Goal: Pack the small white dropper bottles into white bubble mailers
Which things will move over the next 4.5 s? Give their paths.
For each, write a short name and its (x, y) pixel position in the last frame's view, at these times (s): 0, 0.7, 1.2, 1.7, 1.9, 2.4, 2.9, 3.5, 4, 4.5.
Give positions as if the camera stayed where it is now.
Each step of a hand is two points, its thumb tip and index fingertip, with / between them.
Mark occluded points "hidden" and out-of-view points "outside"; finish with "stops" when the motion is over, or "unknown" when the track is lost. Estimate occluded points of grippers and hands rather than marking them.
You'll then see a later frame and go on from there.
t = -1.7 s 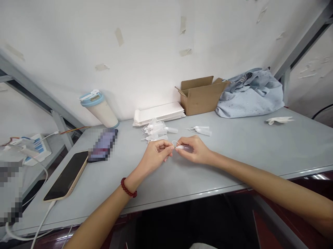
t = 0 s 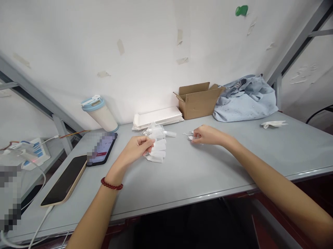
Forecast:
small white dropper bottle: (197, 140) (183, 156) (181, 150) (183, 149) (183, 149) (184, 148) (184, 148) (184, 149) (184, 150) (183, 152)
left hand: (157, 140)/(150, 150) (168, 143)/(171, 144) (169, 146)/(169, 153) (170, 148)/(172, 153) (170, 149)/(172, 153) (170, 150)/(173, 153) (171, 150)/(173, 154) (170, 150)/(173, 154) (172, 151)/(174, 156) (173, 154)/(175, 158)
right hand: (192, 142)/(199, 141) (180, 153)/(185, 158) (179, 154)/(179, 156) (179, 153)/(179, 155) (179, 153)/(179, 155) (180, 151)/(180, 154) (179, 151)/(179, 154) (180, 152)/(180, 155) (180, 153)/(181, 157) (179, 155)/(180, 158)

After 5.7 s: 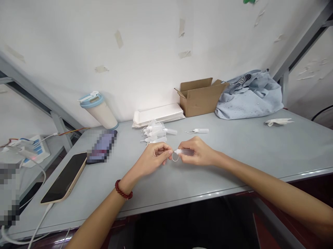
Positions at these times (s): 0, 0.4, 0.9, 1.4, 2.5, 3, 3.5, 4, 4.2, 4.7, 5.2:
small white dropper bottle: (184, 151) (184, 152) (184, 150) (155, 132) hidden hidden hidden hidden hidden hidden hidden
small white dropper bottle: (201, 131) (201, 131) (201, 131) hidden (188, 137) (183, 140) (183, 140) (183, 143) (183, 142) (184, 145) (183, 146)
left hand: (174, 151)/(173, 157) (174, 151)/(172, 160) (170, 145)/(169, 157) (146, 131)/(145, 138) (161, 140)/(162, 140) (167, 146)/(169, 149) (169, 144)/(169, 150) (171, 144)/(170, 154) stops
right hand: (180, 154)/(183, 158) (180, 155)/(183, 158) (180, 153)/(182, 156) (189, 132)/(186, 130) (187, 139)/(180, 137) (181, 140)/(177, 139) (182, 138)/(179, 137) (182, 142)/(178, 141) (182, 141)/(178, 140) (184, 144)/(178, 144) (184, 143)/(179, 143)

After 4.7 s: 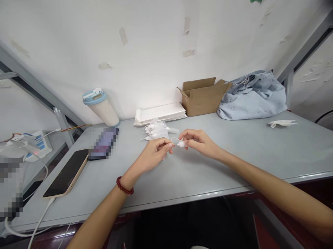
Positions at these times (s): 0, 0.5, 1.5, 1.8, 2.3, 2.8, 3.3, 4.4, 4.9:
small white dropper bottle: (186, 144) (186, 144) (187, 153) (185, 149) (184, 151) (177, 151) (160, 130) (161, 136) hidden
left hand: (173, 145)/(173, 153) (174, 145)/(173, 153) (179, 155)/(176, 163) (174, 147)/(171, 159) (177, 151)/(173, 159) (168, 146)/(166, 154) (152, 132)/(150, 141) (153, 137)/(147, 150) (170, 156)/(169, 144)
right hand: (186, 143)/(180, 143) (186, 142)/(181, 142) (187, 152)/(180, 154) (185, 149)/(177, 148) (185, 148)/(179, 148) (177, 144)/(173, 141) (165, 123)/(168, 123) (166, 119)/(168, 113) (175, 111)/(175, 115)

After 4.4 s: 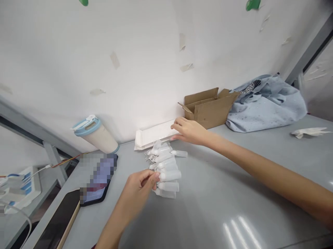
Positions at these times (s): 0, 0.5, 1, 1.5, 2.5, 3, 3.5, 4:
white bubble mailer: (159, 133) (160, 131) (163, 131) (203, 163) (226, 153) (225, 158) (224, 161) (224, 163)
left hand: (158, 170)/(152, 189) (184, 196)/(180, 178) (157, 173)/(170, 162) (180, 178)/(180, 186) (180, 194)/(183, 194) (181, 183)/(186, 173) (180, 180)/(174, 172) (180, 184)/(187, 182)
right hand: (170, 141)/(172, 133) (179, 128)/(180, 132) (197, 138)/(191, 140) (198, 181)/(184, 161) (212, 161)/(199, 150) (213, 169)/(197, 156) (211, 172)/(196, 160) (208, 174)/(195, 161)

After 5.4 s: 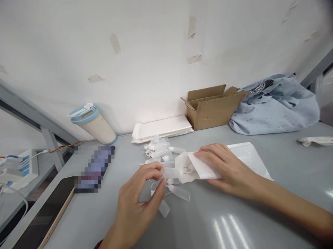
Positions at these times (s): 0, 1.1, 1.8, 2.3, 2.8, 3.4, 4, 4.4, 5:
white bubble mailer: (224, 163) (223, 165) (221, 170) (224, 171) (225, 170) (225, 177) (225, 161) (225, 162) (223, 176)
small white dropper bottle: hidden hidden (177, 190) (178, 176) (181, 176) hidden hidden hidden hidden
left hand: (161, 179)/(165, 180) (171, 180)/(171, 186) (177, 194)/(185, 185) (172, 182)/(178, 170) (173, 181)/(177, 172) (181, 188)/(190, 192) (179, 204)/(194, 205) (163, 181)/(165, 169) (184, 194)/(194, 189)
right hand: (204, 172)/(194, 158) (206, 175)/(193, 164) (203, 183)/(189, 166) (208, 184)/(188, 156) (211, 178)/(190, 156) (205, 189)/(186, 169) (211, 170)/(196, 149) (213, 172)/(196, 150) (209, 187)/(188, 167)

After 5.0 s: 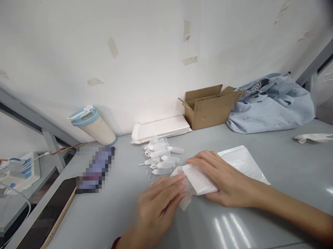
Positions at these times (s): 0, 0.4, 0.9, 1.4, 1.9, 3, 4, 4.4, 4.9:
white bubble mailer: (220, 174) (217, 175) (215, 182) (203, 186) (198, 184) (217, 141) (211, 139) stops
left hand: (182, 192)/(191, 187) (187, 196)/(184, 190) (184, 192)/(176, 172) (184, 190)/(176, 195) (186, 191)/(184, 188) (195, 147)/(201, 155) unknown
right hand: (206, 185)/(186, 166) (204, 186)/(186, 169) (202, 196)/(185, 175) (200, 189)/(180, 178) (196, 191)/(175, 181) (219, 143)/(207, 147) (200, 148)/(193, 144) (194, 151)/(189, 144) (194, 156)/(188, 153)

